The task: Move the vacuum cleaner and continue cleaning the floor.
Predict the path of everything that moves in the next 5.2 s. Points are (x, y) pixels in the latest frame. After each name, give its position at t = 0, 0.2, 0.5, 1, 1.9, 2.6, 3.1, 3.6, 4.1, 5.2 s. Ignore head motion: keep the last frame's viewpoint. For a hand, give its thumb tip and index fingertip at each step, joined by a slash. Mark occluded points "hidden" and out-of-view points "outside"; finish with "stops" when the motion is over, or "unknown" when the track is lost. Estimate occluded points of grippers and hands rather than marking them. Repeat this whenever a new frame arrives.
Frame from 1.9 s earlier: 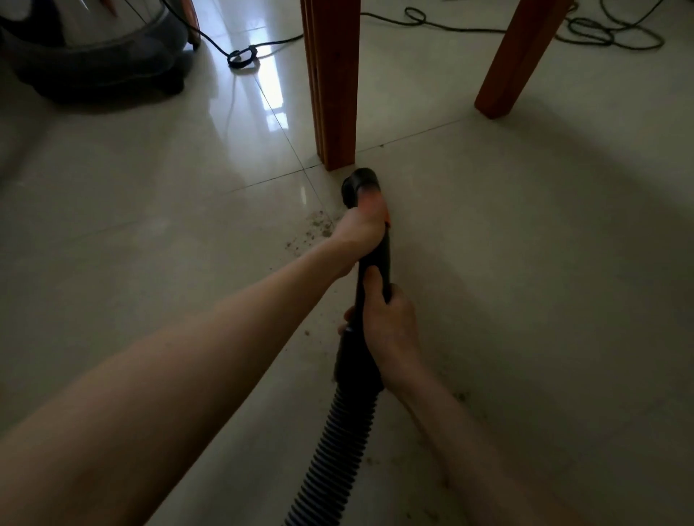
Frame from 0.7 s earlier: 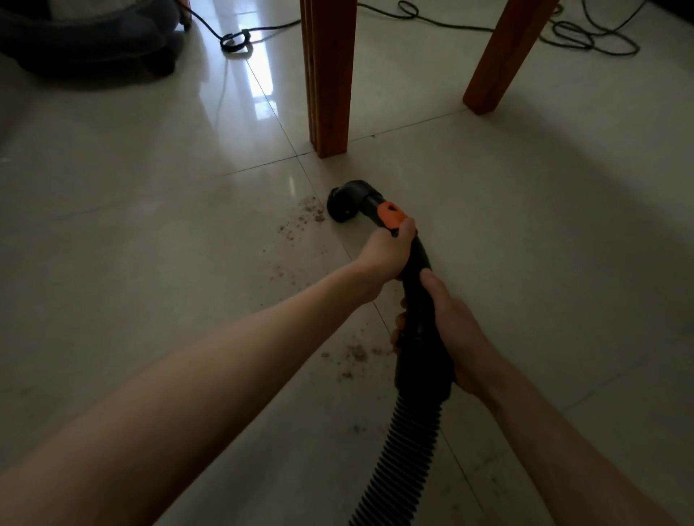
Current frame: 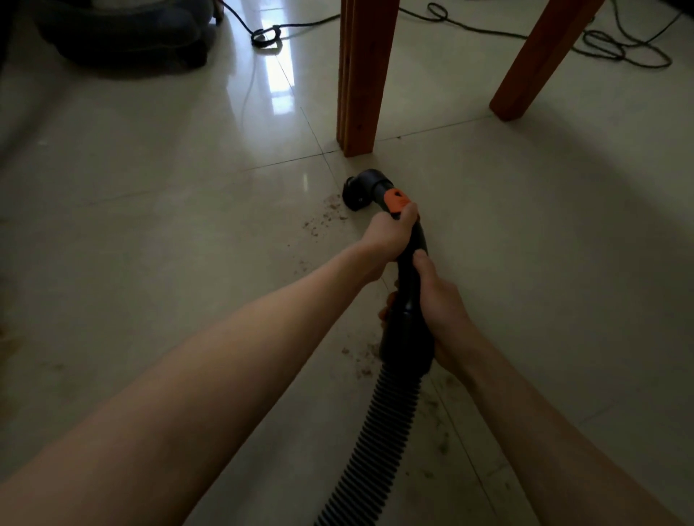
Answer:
black vacuum hose wand with orange collar and nozzle: (412, 243) (395, 237) (406, 244) (416, 262) (400, 287) (354, 271) (305, 241) (258, 219) (220, 286) (272, 404)
left hand: (413, 203)/(412, 226) (394, 198)/(395, 219) (406, 206)/(405, 227) (411, 221)/(412, 241) (387, 244)/(395, 267) (346, 229)/(353, 248) (295, 203)/(299, 217) (249, 180)/(263, 202) (200, 233)/(216, 251) (240, 333)/(259, 346)
right hand: (411, 251)/(391, 280) (393, 244)/(374, 273) (405, 252)/(387, 280) (416, 271)/(396, 301) (400, 300)/(389, 343) (354, 281)/(347, 326) (301, 251)/(293, 291) (245, 227)/(241, 265) (214, 300)/(227, 332) (254, 424)/(279, 442)

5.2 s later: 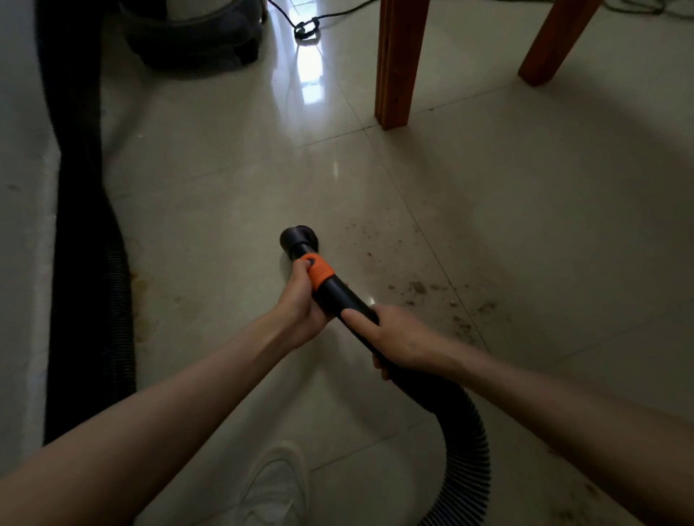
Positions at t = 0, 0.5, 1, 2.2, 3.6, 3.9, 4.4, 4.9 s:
black vacuum hose wand with orange collar and nozzle: (346, 305) (376, 302) (390, 277) (398, 323) (411, 232) (411, 251) (411, 302) (442, 307)
left hand: (317, 258)/(332, 268) (357, 256)/(361, 270) (379, 232)/(381, 247) (381, 276)/(388, 290) (408, 191)/(411, 208) (404, 209)/(403, 223) (401, 253)/(403, 268) (430, 258)/(435, 276)
right hand: (339, 309)/(353, 329) (373, 310)/(385, 336) (388, 282)/(399, 311) (399, 332)/(409, 367) (404, 229)/(403, 275) (404, 252)/(407, 297) (410, 307)/(419, 352) (443, 310)/(442, 361)

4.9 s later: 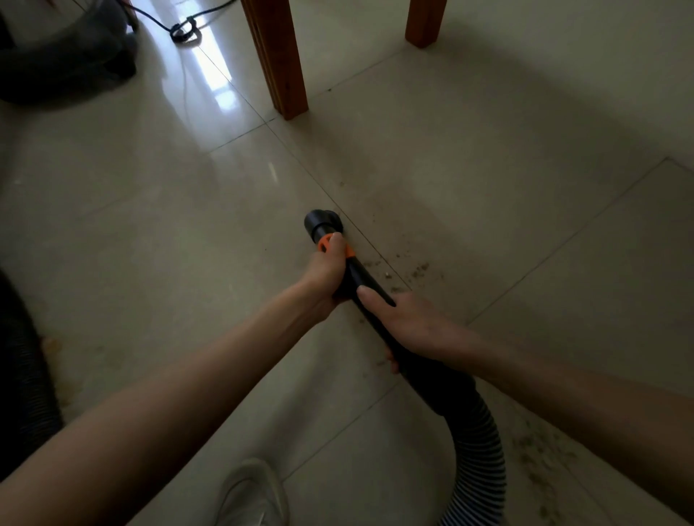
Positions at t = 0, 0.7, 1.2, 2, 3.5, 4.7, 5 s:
black vacuum hose wand with orange collar and nozzle: (361, 282) (359, 232) (361, 211) (412, 266) (348, 254) (420, 346) (380, 389)
left hand: (343, 237)/(351, 254) (346, 193)/(351, 210) (354, 172)/(354, 192) (401, 218)/(408, 238) (328, 229)/(336, 240) (393, 312)/(409, 326) (329, 326)/(345, 341)
right hand: (355, 286)/(369, 335) (351, 232)/(361, 281) (354, 211)/(358, 255) (414, 271)/(414, 321) (340, 251)/(357, 281) (411, 361)/(434, 391) (370, 417)/(390, 425)

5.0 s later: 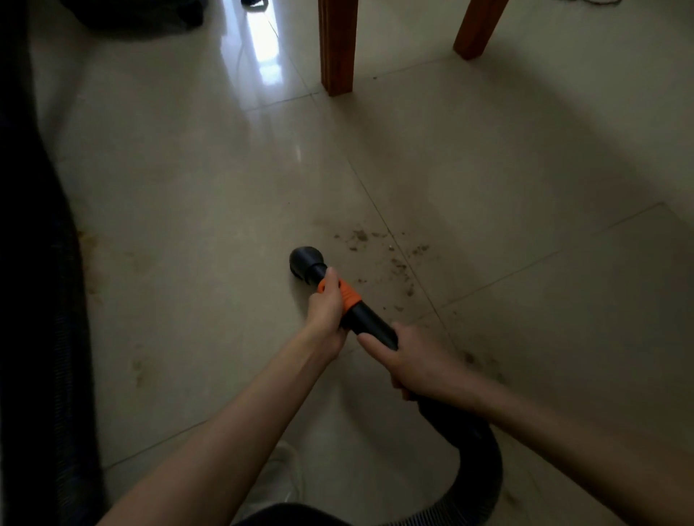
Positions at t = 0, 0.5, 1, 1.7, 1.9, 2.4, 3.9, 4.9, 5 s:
black vacuum hose wand with orange collar and nozzle: (367, 322) (376, 301) (383, 315) (396, 282) (396, 270) (396, 297) (455, 279) (542, 323) (534, 315)
left hand: (334, 268)/(344, 286) (353, 245)/(360, 265) (358, 260)/(366, 279) (384, 233)/(389, 254) (387, 222)/(392, 243) (382, 244)/(388, 265) (450, 229)/(447, 250) (530, 290)/(538, 307) (522, 283)/(531, 298)
right hand: (355, 333)/(370, 343) (363, 305)/(378, 318) (374, 317)/(384, 338) (391, 277)/(391, 308) (391, 265)/(391, 297) (391, 291)/(391, 318) (458, 277)/(453, 314) (544, 319)/(535, 361) (537, 311)/(529, 353)

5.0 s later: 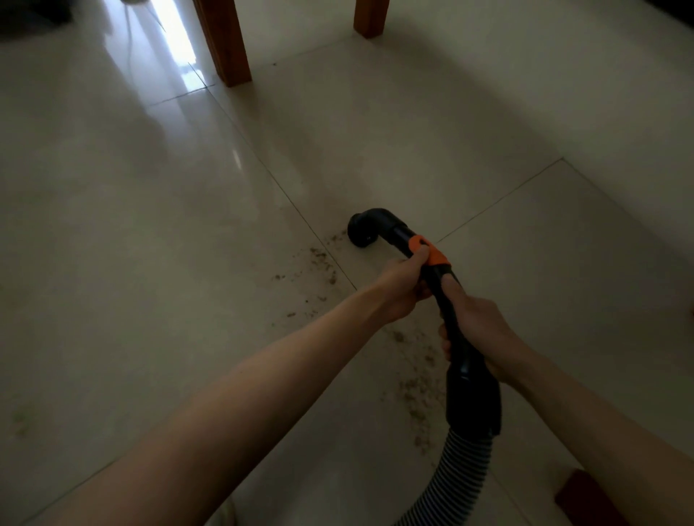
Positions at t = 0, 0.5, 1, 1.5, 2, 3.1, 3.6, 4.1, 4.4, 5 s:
black vacuum hose wand with orange collar and nozzle: (440, 281) (429, 294) (415, 296) (402, 300) (386, 311) (328, 329) (352, 320) (312, 377) (293, 447) (344, 422)
left hand: (428, 250)/(438, 264) (410, 261)/(420, 271) (393, 262)/(399, 271) (376, 266)/(385, 278) (358, 278)/(368, 286) (290, 298)/(298, 309) (328, 264)/(341, 284) (280, 312)/(303, 333) (251, 378)/(279, 403) (312, 357)/(336, 379)
right hand: (439, 275)/(438, 319) (423, 289)/(430, 335) (406, 292)/(421, 330) (392, 296)/(406, 335) (376, 308)/(391, 343) (315, 328)/(337, 358) (332, 320)/(355, 333) (300, 386)/(322, 425) (287, 463)/(316, 500) (333, 445)/(347, 473)

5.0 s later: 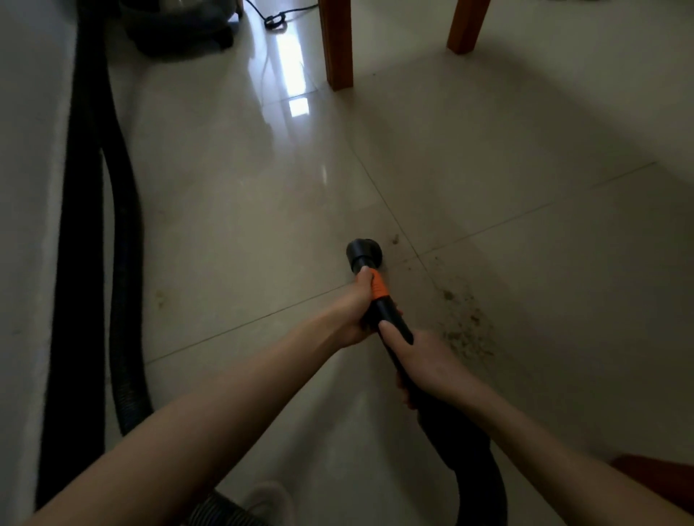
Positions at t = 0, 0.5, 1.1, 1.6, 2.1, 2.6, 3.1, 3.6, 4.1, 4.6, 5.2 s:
black vacuum hose wand with orange collar and nozzle: (388, 318) (409, 297) (401, 296) (383, 386) (414, 384) (429, 384) (433, 331) (443, 305) (436, 292) (438, 202) (418, 180)
left hand: (371, 267)/(387, 293) (397, 250)/(409, 272) (389, 248)/(398, 269) (364, 334)/(378, 354) (398, 331)/(409, 348) (417, 328)/(429, 348) (421, 280)/(427, 297) (433, 257)/(438, 278) (426, 241)/(428, 261) (368, 312)/(344, 267) (367, 310)/(343, 267)
right hand: (378, 321)/(385, 351) (401, 295)/(401, 331) (392, 297)/(394, 334) (370, 381)/(375, 408) (401, 379)/(404, 410) (419, 376)/(415, 406) (426, 322)/(419, 350) (438, 296)/(432, 328) (427, 309)/(437, 327) (429, 204)/(435, 226) (410, 184)/(415, 205)

